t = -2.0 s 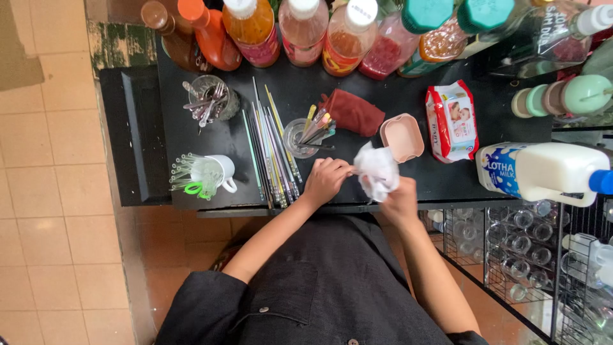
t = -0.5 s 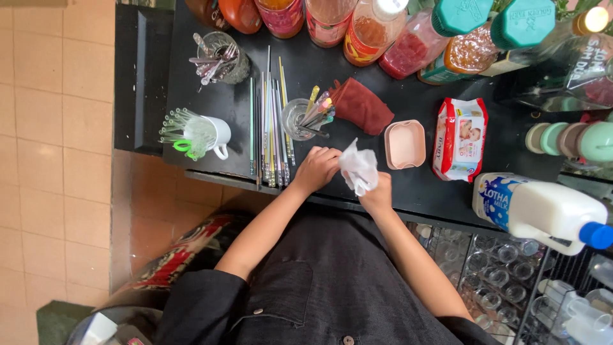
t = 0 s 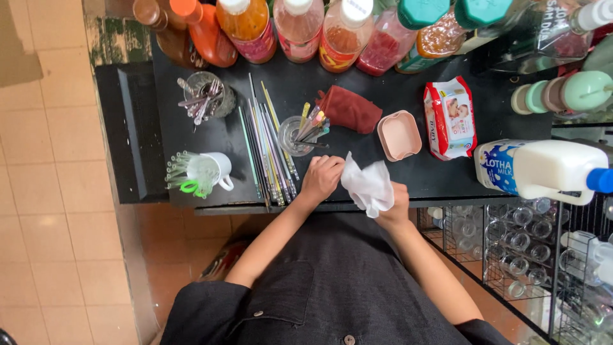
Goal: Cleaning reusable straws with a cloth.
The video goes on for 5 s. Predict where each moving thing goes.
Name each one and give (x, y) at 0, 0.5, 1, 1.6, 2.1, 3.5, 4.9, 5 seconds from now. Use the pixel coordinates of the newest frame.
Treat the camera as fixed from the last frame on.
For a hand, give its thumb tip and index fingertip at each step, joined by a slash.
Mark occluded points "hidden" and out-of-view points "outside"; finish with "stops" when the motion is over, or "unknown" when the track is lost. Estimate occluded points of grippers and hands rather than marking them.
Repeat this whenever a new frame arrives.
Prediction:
white wet wipe: (368, 185) (367, 180) (370, 169) (373, 168) (361, 169) (374, 163) (363, 175) (363, 177)
yellow stick: (303, 120) (303, 120) (303, 120) (303, 120) (303, 120) (303, 120) (299, 108) (281, 125)
left hand: (342, 171)/(345, 167) (341, 173)/(344, 167) (348, 172)/(349, 167) (351, 170)/(353, 163) (348, 172)/(348, 170) (354, 191)/(355, 187) (300, 114)/(297, 104) (262, 121)/(260, 113)
right hand: (355, 192)/(358, 184) (359, 192)/(356, 180) (371, 178)/(360, 169) (369, 179)/(364, 173) (362, 177)/(358, 169) (370, 179)/(370, 166) (353, 187)/(355, 178) (356, 187)/(356, 175)

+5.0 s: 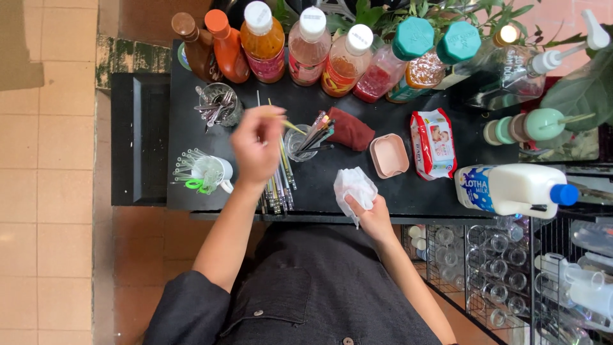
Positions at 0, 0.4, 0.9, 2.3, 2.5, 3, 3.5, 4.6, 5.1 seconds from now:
white wet wipe: (354, 190) (343, 194) (394, 173) (354, 186) (342, 176) (365, 186) (375, 174) (362, 173) (359, 174)
yellow stick: (292, 127) (332, 186) (363, 183) (331, 186) (339, 189) (362, 196) (348, 179) (340, 179) (363, 179)
left hand: (279, 118)/(278, 112) (280, 195)/(279, 195) (343, 189)/(345, 184) (335, 184)/(330, 181) (337, 185)/(333, 177) (341, 184)/(344, 178) (342, 183)/(340, 180) stops
right hand: (348, 198)/(348, 188) (346, 201)/(342, 180) (380, 180)/(385, 172) (342, 194)/(345, 187) (347, 186)/(342, 179) (357, 195)/(361, 188) (359, 185)/(364, 176) (354, 181)/(356, 178) (358, 183)/(355, 177)

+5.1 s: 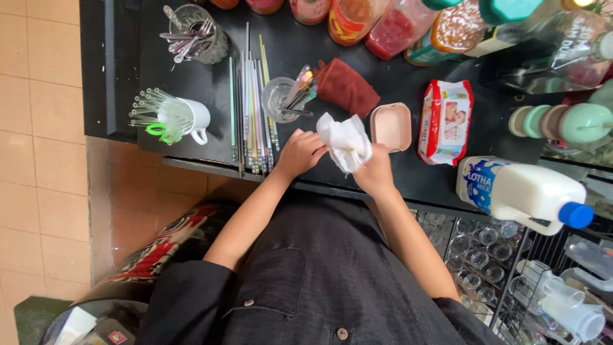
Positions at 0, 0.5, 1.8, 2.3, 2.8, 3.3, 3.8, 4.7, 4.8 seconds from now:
white wet wipe: (345, 142) (338, 149) (335, 147) (416, 129) (364, 133) (361, 164) (350, 164) (352, 149) (348, 155)
yellow stick: (347, 150) (345, 162) (335, 156) (322, 144) (245, 110) (248, 116) stops
left hand: (327, 150)/(326, 145) (327, 150)/(327, 142) (320, 150)/(318, 149) (293, 161)/(296, 157) (241, 153)/(237, 151) (258, 76)/(269, 50) (107, 92)/(109, 91) (329, 153)/(335, 147) (328, 153)/(334, 147)
right hand: (341, 153)/(339, 144) (339, 161)/(336, 152) (333, 159)/(330, 153) (411, 132)/(429, 113) (354, 136)/(366, 118) (351, 167)/(359, 155) (354, 171)/(352, 146) (361, 147)/(352, 144) (354, 147)/(345, 144)

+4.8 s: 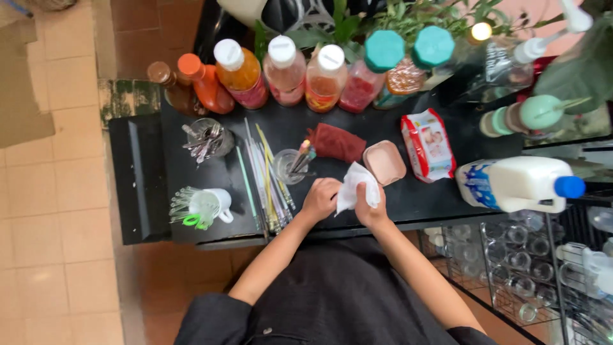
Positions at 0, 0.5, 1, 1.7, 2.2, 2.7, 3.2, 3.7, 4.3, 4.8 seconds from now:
white wet wipe: (356, 187) (342, 179) (340, 175) (348, 167) (352, 170) (364, 182) (367, 186) (371, 177) (372, 178) (356, 183)
lavender stick: hidden hidden (354, 178) (357, 167) (335, 179) (342, 189) (342, 181) (345, 181) (345, 177) hidden
left hand: (339, 192)/(342, 185) (336, 192)/(336, 185) (340, 184)/(338, 175) (340, 186)/(339, 182) (341, 185)/(338, 183) (339, 185)/(334, 180) (337, 184)/(339, 179) (342, 183)/(340, 179) (344, 180)/(342, 177) (337, 186)/(341, 181)
right hand: (359, 178)/(351, 179) (342, 174)/(338, 180) (340, 170)/(338, 177) (349, 177)/(346, 172) (352, 180)/(349, 175) (355, 192)/(356, 182) (355, 190)/(355, 181) (361, 184)/(362, 175) (366, 187)/(359, 178) (353, 192)/(349, 180)

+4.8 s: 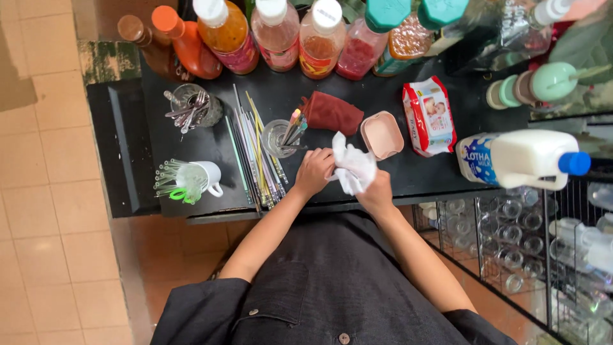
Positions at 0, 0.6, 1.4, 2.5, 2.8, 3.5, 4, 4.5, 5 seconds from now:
white wet wipe: (352, 166) (350, 167) (371, 154) (372, 152) (361, 152) (364, 158) (363, 161) (369, 165) (390, 169)
lavender stick: hidden hidden (343, 154) (352, 164) (344, 164) (364, 171) (379, 176) (368, 171) (358, 166)
left hand: (333, 168)/(338, 163) (336, 169)/(336, 164) (341, 163)/(341, 157) (346, 168)/(343, 165) (349, 166)/(342, 162) (353, 162)/(350, 158) (353, 164)/(351, 161) stops
right hand: (349, 176)/(345, 163) (349, 175)/(345, 163) (362, 164)/(359, 159) (371, 168)/(362, 157) (364, 165)/(357, 158) (371, 168)/(366, 162) (366, 169)/(359, 164) (364, 176)/(361, 165) (370, 173)/(371, 164)

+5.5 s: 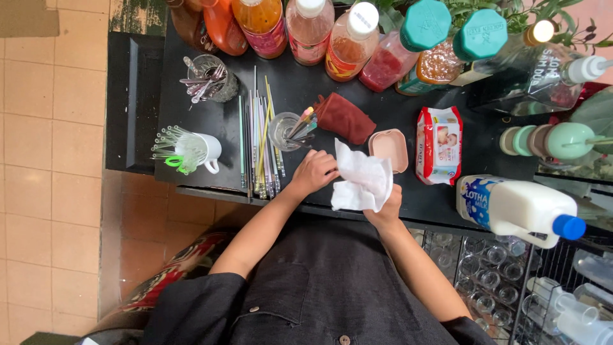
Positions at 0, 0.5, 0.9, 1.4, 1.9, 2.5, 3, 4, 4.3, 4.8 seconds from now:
white wet wipe: (362, 178) (358, 170) (347, 158) (403, 160) (381, 149) (376, 178) (355, 178) (319, 159) (415, 165) (382, 162)
lavender stick: hidden hidden hidden (327, 181) (251, 142) hidden hidden hidden hidden hidden
pink stick: hidden hidden hidden hidden hidden (299, 114) (210, 153) (320, 168) (316, 181) (326, 177)
left hand: (339, 174)/(334, 170) (340, 172)/(339, 169) (339, 172)/(336, 166) (299, 200)/(301, 194) (254, 181)/(251, 181) (298, 128)/(302, 108) (143, 178)/(144, 179) (297, 188)/(295, 182) (283, 191)/(288, 186) (275, 188)/(280, 178)
right hand: (358, 185)/(356, 177) (364, 184)/(357, 169) (352, 173)/(350, 167) (399, 166)/(412, 145) (376, 166)/(375, 156) (369, 190)/(370, 184) (349, 196)/(348, 176) (312, 178)/(310, 168) (394, 171)/(403, 150) (374, 159)/(380, 142)

